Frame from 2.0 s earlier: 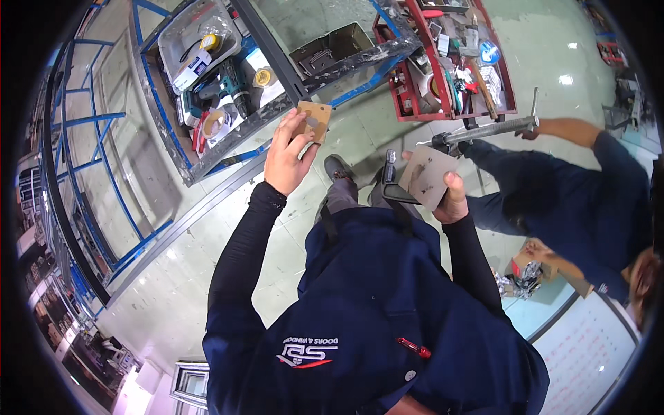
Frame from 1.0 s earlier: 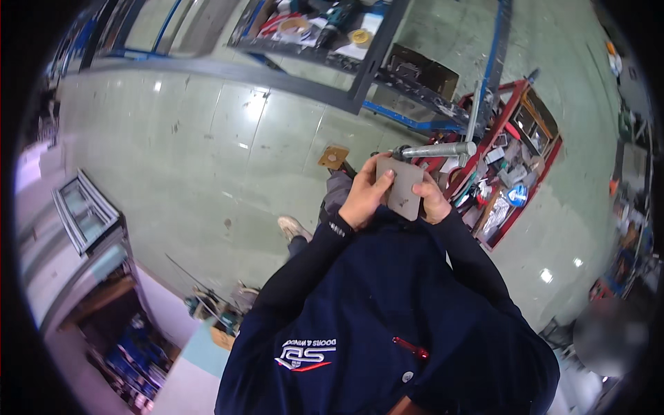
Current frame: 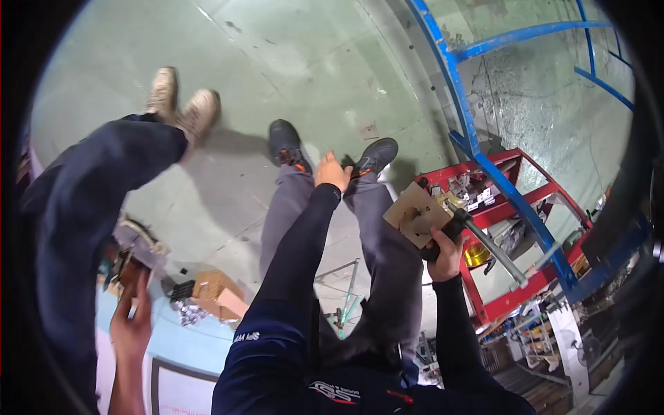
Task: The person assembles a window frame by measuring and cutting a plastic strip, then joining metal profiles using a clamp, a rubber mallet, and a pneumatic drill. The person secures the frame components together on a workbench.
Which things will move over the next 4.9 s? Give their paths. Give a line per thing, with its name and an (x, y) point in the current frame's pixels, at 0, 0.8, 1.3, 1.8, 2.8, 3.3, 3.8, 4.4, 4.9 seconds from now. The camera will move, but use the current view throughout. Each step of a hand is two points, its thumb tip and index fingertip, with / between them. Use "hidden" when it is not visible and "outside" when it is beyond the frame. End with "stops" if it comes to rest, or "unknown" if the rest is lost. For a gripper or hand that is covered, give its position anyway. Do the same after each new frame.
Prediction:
gray square plate: (417, 216) (392, 196) (413, 324) (466, 315) (567, 222) (582, 220) (587, 218) (597, 227) (617, 279)
large black C-clamp: (456, 221) (431, 208) (461, 299) (496, 306) (572, 384) hidden hidden hidden hidden
left hand: (352, 168)/(334, 150) (363, 161)/(335, 130) unknown
right hand: (434, 229)/(439, 230) (402, 216)/(406, 211) (431, 329)/(434, 319) (473, 326)/(470, 322) (571, 390)/(578, 373) unknown

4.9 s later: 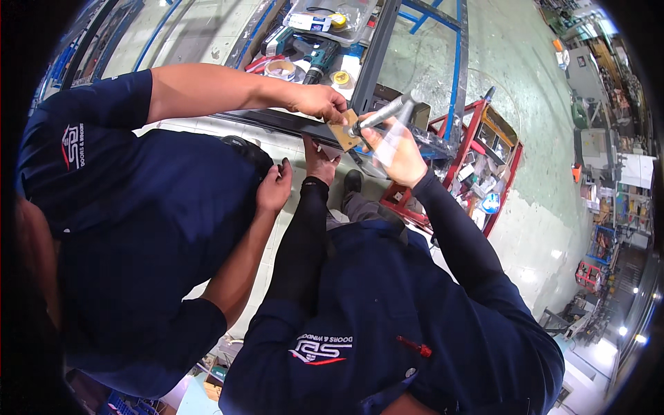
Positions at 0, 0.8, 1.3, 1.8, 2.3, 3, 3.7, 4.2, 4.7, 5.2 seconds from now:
gray square plate: (330, 151) hidden hidden hidden hidden hidden hidden (328, 155) (339, 149) (350, 143)
large black C-clamp: (367, 137) (363, 128) (370, 107) (355, 89) (363, 79) (392, 167) (395, 174) (372, 143) (354, 127) (373, 136)
left hand: (293, 156)/(299, 145) (328, 149)/(364, 147) (355, 121)/(369, 106) (366, 129)/(374, 112) (358, 124)/(360, 113) (358, 124)/(362, 116) (359, 161)/(353, 146) (379, 185)/(372, 165) (365, 186)/(358, 159) (314, 159)/(309, 145)
right hand: (367, 132)/(362, 124) (356, 132)/(354, 122) (363, 135)/(360, 108) (360, 134)/(357, 111) (361, 127)/(358, 112) (413, 39)/(395, 27) (303, 17)/(306, 21) (397, 117)/(372, 57) (453, 98)/(467, 65) (451, 233)/(459, 235)

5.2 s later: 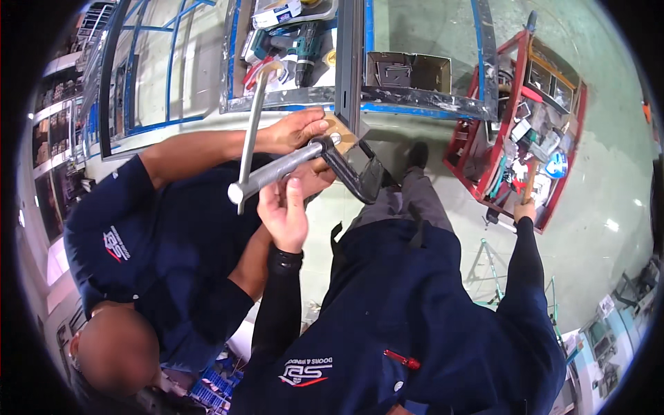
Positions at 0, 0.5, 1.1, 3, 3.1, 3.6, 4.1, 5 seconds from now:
green-tipped mallet with wooden handle: (532, 174) (541, 186) (429, 272) (387, 229) (410, 241) (399, 176) (404, 167) (502, 184)
left hand: (299, 182)/(292, 169) (295, 121)/(295, 116) (315, 70)/(322, 77) (344, 48)/(353, 46) (306, 100)/(319, 76) (299, 148)/(290, 132) (305, 146)/(299, 133) (301, 141)/(299, 119)
right hand: (518, 200)/(528, 201) (524, 192)/(523, 198) (419, 267)/(419, 267) (369, 220)/(373, 217) (376, 249)/(378, 247) (389, 210)/(385, 208) (405, 185)/(394, 198) (480, 218)/(498, 212)

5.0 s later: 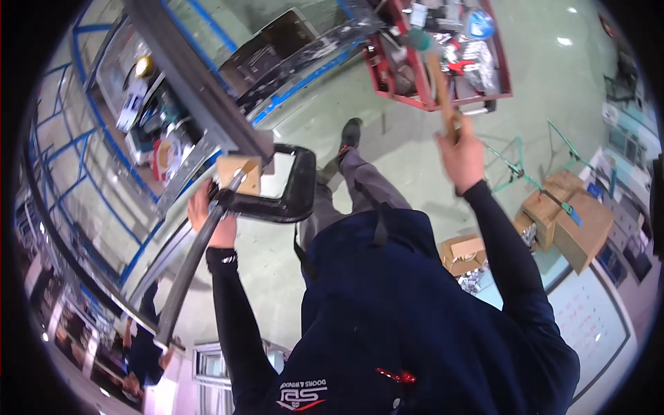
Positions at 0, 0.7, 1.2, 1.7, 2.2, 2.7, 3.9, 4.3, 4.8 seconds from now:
large black C-clamp: (244, 203) (239, 199) (222, 301) (218, 271) (225, 196) (229, 214) (235, 205) (230, 187) (212, 228)
green-tipped mallet with wooden handle: (440, 85) (441, 243) stops
left hand: (227, 192)/(209, 176) (274, 164)/(214, 181) (282, 180)/(276, 152) (296, 143)/(276, 134) (307, 154)/(269, 145) (263, 170)/(220, 159) (265, 177)/(223, 150) (272, 237)/(155, 211) (92, 273)/(142, 254)
right hand: (442, 132)/(455, 115) (384, 132)/(389, 114) (86, 261)/(112, 235) (244, 324)/(212, 290) (245, 196)/(241, 159) (227, 195)/(215, 169) (229, 195)/(224, 178) (225, 193)/(229, 167) (232, 212)/(222, 151)

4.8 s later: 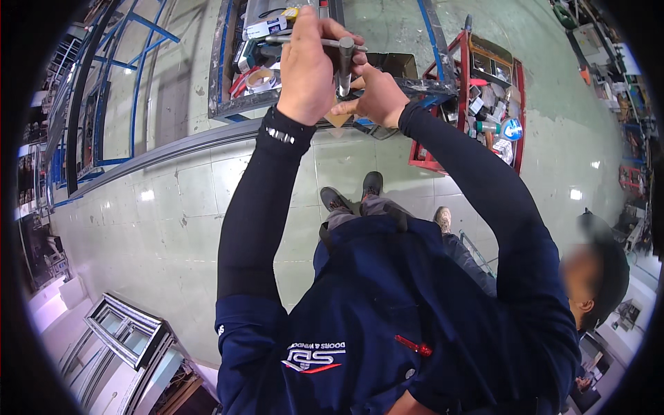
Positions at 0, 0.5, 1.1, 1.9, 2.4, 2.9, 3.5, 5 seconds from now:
large black C-clamp: (348, 91) (359, 96) (351, 102) stops
green-tipped mallet with wooden handle: (489, 138) (489, 138) (489, 138) (488, 152) (478, 168) (371, 207) (322, 154) (408, 101)
left hand: (301, 9)/(341, 41) (319, 39)/(332, 50) (393, 139)/(380, 119) (342, 180)/(331, 169) (281, 73)/(275, 68) (330, 71)/(348, 55) (335, 73)/(345, 56) (299, 141)/(289, 124)
right hand: (334, 114)/(355, 80) (363, 97)/(360, 61) (358, 67)/(319, 24) (478, 159)/(489, 160) (464, 174)/(464, 174) (360, 198)/(348, 197) (300, 146)/(294, 144) (406, 77)/(397, 78)

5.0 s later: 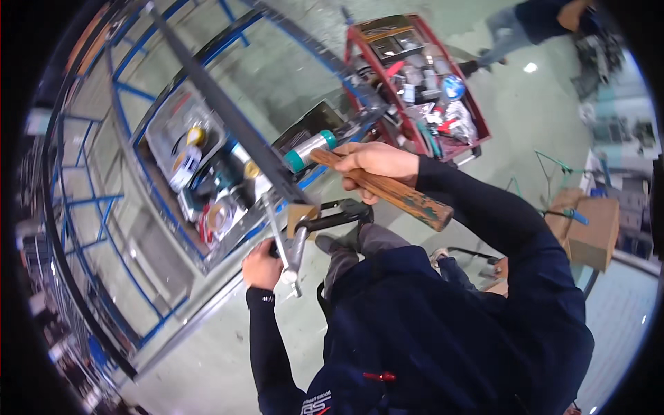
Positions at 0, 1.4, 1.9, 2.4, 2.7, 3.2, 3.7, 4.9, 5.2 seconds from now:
green-tipped mallet with wooden handle: (358, 176) (454, 121) (454, 121) (454, 121) (454, 121) (454, 121) (454, 121) hidden hidden
gray pneumatic hammer with hose: hidden (440, 90) (467, 35) (430, 8) (429, 149) (428, 243) (420, 230) (348, 272) (341, 267)
left hand: (290, 252)/(272, 242) (406, 45)/(405, 45) (408, 48)/(405, 47) (418, 76)/(417, 74) (405, 194)/(409, 194) (361, 234)/(364, 232) (361, 241)/(361, 235) (304, 238)/(312, 231) (304, 242)/(307, 224)
right hand: (342, 165)/(333, 160) (439, 82)/(436, 81) (467, 36)/(467, 24) (424, 11)/(420, 5) (420, 157)/(415, 151) (429, 248)/(420, 237) (424, 232)/(415, 223) (348, 271)/(350, 261) (340, 268)/(344, 258)

